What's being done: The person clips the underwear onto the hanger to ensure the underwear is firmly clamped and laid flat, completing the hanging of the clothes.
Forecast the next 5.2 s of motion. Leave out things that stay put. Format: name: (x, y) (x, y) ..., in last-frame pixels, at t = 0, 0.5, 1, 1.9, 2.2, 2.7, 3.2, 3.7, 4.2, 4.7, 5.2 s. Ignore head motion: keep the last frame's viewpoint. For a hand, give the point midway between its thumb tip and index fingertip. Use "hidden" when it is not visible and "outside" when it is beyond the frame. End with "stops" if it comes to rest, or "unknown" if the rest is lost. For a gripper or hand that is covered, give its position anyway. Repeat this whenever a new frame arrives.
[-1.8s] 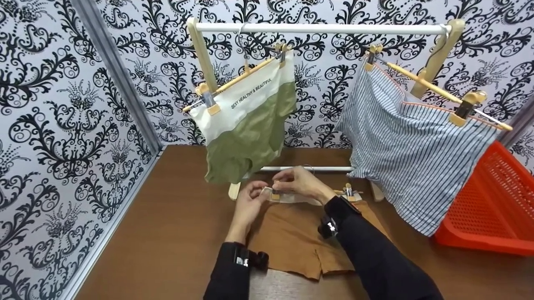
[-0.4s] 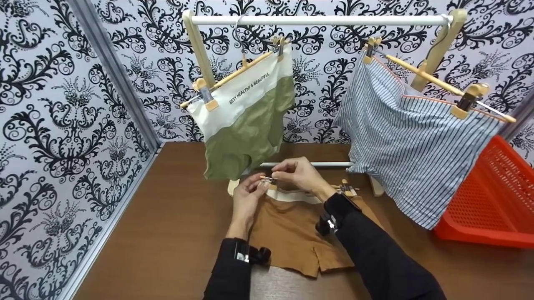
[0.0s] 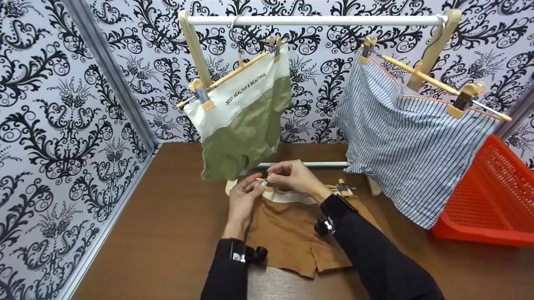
brown boxer shorts with white waistband: (304, 230) (304, 230) (303, 230) (308, 229) (309, 227) (310, 228) (314, 227) stops
left hand: (264, 182) (264, 182) (262, 183) (265, 185) (267, 185) (310, 198) (337, 190) (338, 187) (337, 188) (335, 188) (340, 176)
right hand: (270, 179) (268, 179) (277, 179) (352, 189) (351, 194) (350, 198) (349, 203) (350, 199) (351, 197) (347, 200) (347, 191)

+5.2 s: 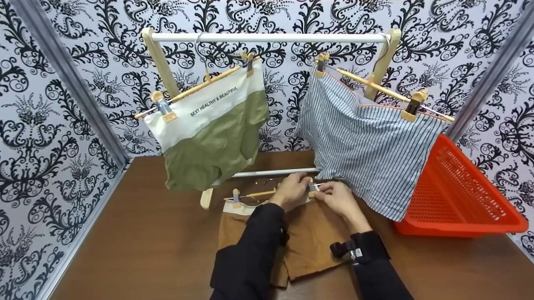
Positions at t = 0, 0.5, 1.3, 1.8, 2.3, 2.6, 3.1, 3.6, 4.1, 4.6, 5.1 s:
brown boxer shorts with white waistband: (292, 232) (291, 230) (292, 230) (293, 227) (294, 224) (294, 224) (294, 224) (291, 228) (283, 234) stops
left hand: (312, 182) (312, 178) (311, 176) (310, 171) (308, 168) (309, 170) (310, 173) (306, 174) (289, 176) (266, 201) (261, 204)
right hand: (319, 196) (316, 189) (317, 190) (315, 188) (319, 189) (319, 185) (322, 182) (325, 181) (319, 184) (305, 197) (304, 208)

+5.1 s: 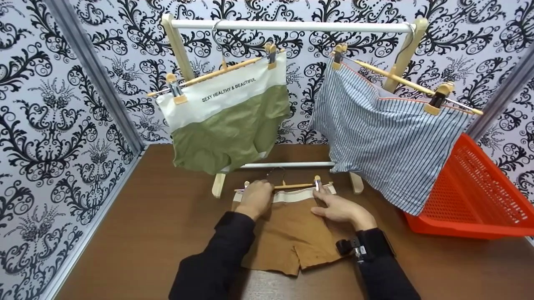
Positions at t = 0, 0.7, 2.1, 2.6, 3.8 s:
brown boxer shorts with white waistband: (289, 227) (289, 229) (323, 199) (327, 180) (292, 146)
wooden clip hanger: (284, 187) (282, 188) (318, 142) (329, 117) (299, 69)
left hand: (271, 195) (267, 193) (303, 132) (300, 102) (297, 65)
right hand: (314, 201) (315, 197) (352, 170) (349, 151) (302, 97)

